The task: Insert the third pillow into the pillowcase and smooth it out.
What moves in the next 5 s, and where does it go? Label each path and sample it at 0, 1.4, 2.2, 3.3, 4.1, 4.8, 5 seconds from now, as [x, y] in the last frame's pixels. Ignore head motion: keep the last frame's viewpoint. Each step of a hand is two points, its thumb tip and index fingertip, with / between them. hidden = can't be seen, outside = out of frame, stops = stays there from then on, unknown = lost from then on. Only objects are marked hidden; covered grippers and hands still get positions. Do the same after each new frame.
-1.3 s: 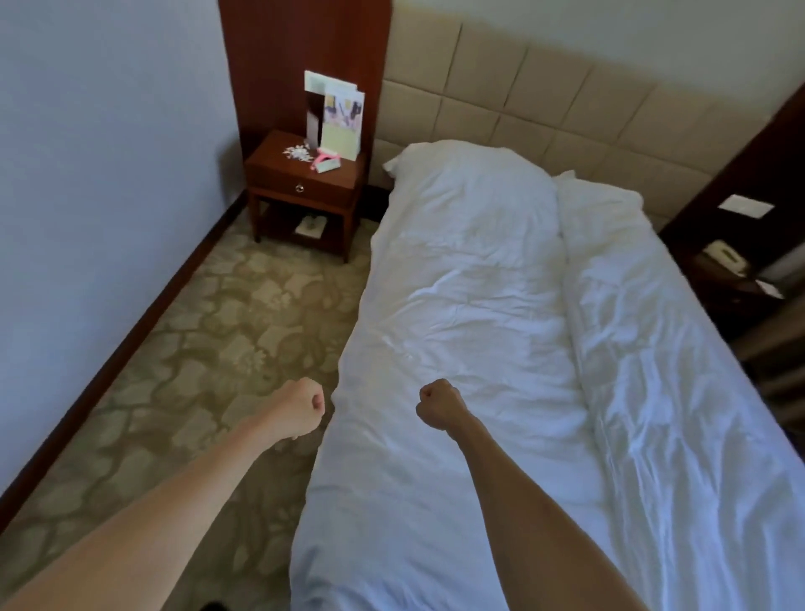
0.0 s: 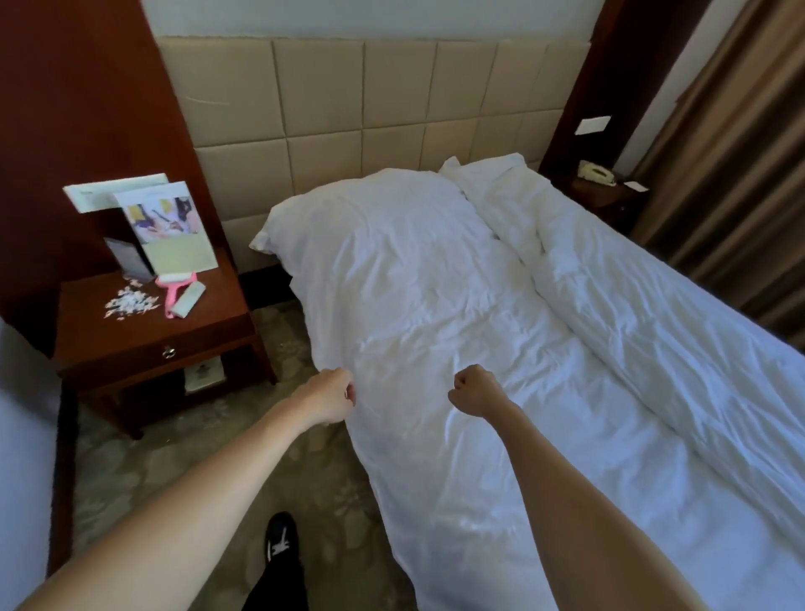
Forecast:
white duvet: [541, 353] [541, 353] [541, 353] [541, 353] [541, 353] [406, 183] [402, 178]
left hand: [344, 398]/[352, 404] [425, 180]/[427, 183] [465, 206]/[473, 205] [410, 179]/[418, 178] [352, 186]/[337, 190] [333, 184]/[333, 182] [340, 170]/[335, 175]
right hand: [465, 396]/[472, 389] [472, 207]/[474, 217] [480, 222]/[489, 228] [437, 204]/[434, 206] [355, 190]/[385, 186] [367, 178]/[364, 175] [338, 178]/[351, 162]

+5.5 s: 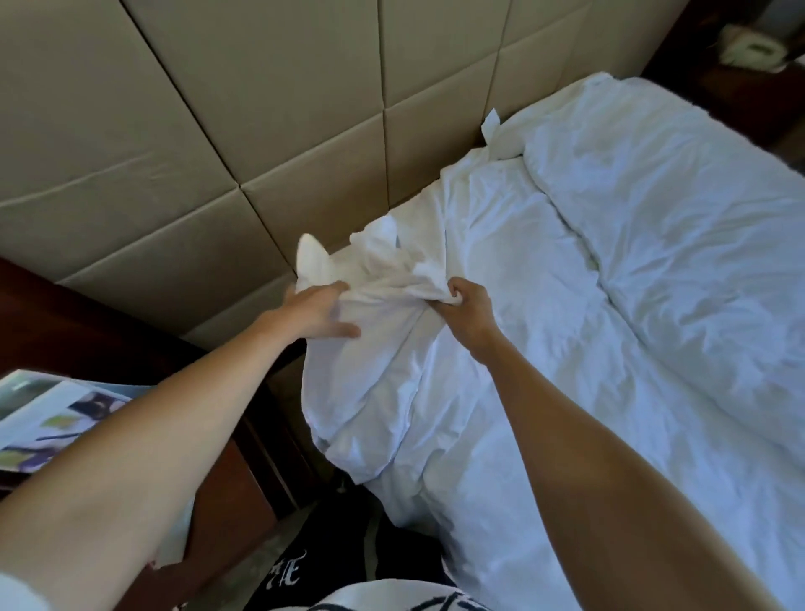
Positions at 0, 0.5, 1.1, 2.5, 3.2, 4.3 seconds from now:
white duvet: [579, 340] [602, 415] [671, 504] [667, 370] [658, 257] [743, 400]
left hand: [364, 332]/[347, 297] [380, 305]/[369, 330] [366, 419]/[426, 408] [555, 1]/outside outside [638, 34]/[645, 32]
right hand: [425, 299]/[450, 309] [304, 437]/[372, 361] [432, 424]/[416, 416] [804, 143]/[787, 155] outside [789, 99]/[800, 101]

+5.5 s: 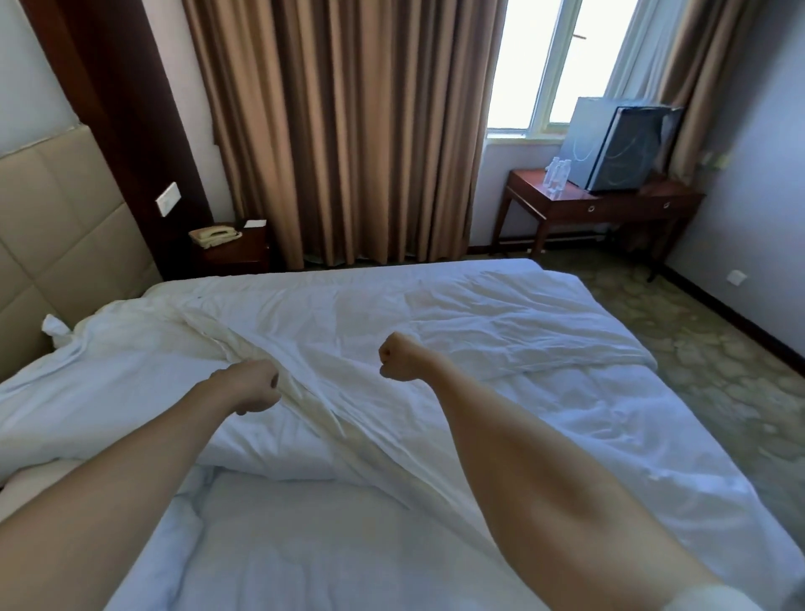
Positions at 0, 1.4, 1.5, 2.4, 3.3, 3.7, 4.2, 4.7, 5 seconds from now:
white duvet: [428, 378] [428, 378] [428, 378] [428, 378] [428, 378] [612, 483] [639, 409] [716, 324] [752, 294]
left hand: [273, 390]/[264, 395] outside outside outside outside outside [788, 534]/[757, 562] outside outside
right hand: [394, 366]/[397, 367] [520, 498]/[525, 503] [524, 495]/[537, 495] [687, 544]/[703, 539] outside/[646, 601] outside/[631, 601] [742, 533]/[714, 533] outside/[791, 451] outside

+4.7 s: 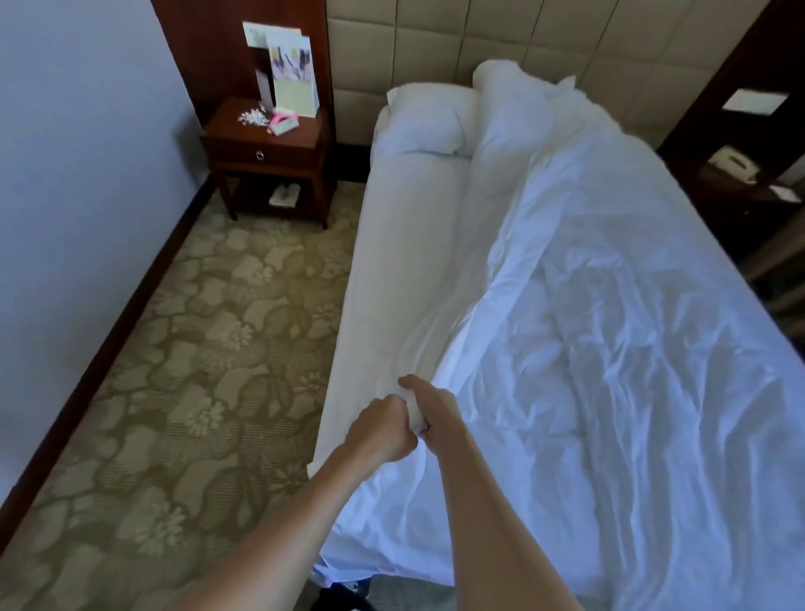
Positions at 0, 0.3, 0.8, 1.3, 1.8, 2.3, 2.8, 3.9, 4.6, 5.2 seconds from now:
white duvet: [579, 328] [654, 378] outside outside outside outside outside outside [367, 358] [367, 358]
left hand: [403, 426]/[408, 420] [483, 504]/[476, 497] outside outside outside outside outside outside outside outside
right hand: [394, 382]/[402, 395] [472, 456]/[476, 459] [748, 577]/[756, 582] outside outside outside outside outside outside outside

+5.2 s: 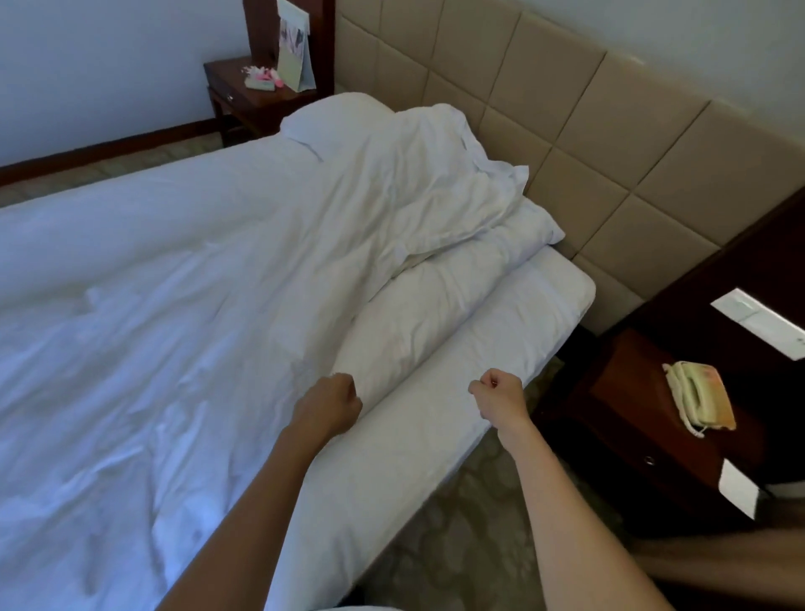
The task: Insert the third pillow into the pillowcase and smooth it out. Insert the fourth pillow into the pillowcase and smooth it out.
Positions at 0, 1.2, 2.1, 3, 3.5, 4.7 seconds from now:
white duvet: [239, 321] [239, 321] [239, 321] [492, 174] [502, 187] [498, 193]
left hand: [354, 395]/[349, 397] [530, 282]/[524, 287] [518, 222]/[515, 225] [521, 221]/[518, 213] [523, 243]/[520, 244] [497, 195]/[486, 188]
right hand: [476, 394]/[490, 392] [622, 285]/[630, 271] [554, 225]/[562, 221] [542, 175]/[542, 178] [547, 196]/[543, 205] [517, 218]/[512, 217]

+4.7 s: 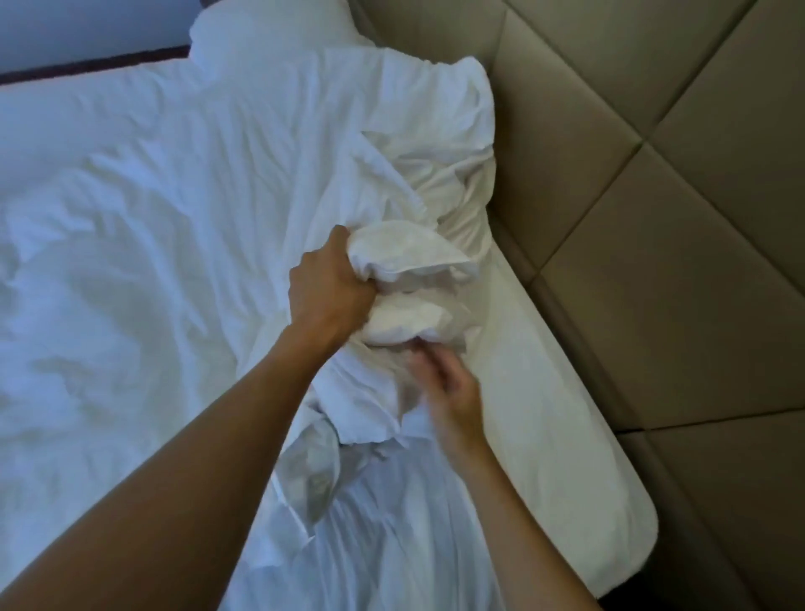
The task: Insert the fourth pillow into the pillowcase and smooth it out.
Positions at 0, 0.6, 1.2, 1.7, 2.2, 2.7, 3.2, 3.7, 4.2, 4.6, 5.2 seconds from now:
white duvet: [239, 302] outside outside outside [140, 388] stops
left hand: [368, 268]/[350, 241] outside outside outside outside outside outside outside outside outside outside
right hand: [416, 350]/[416, 335] outside outside outside outside outside/[56, 437] [31, 544]/[102, 453] outside outside/[3, 257] outside/[15, 186] [13, 279]/[56, 212]

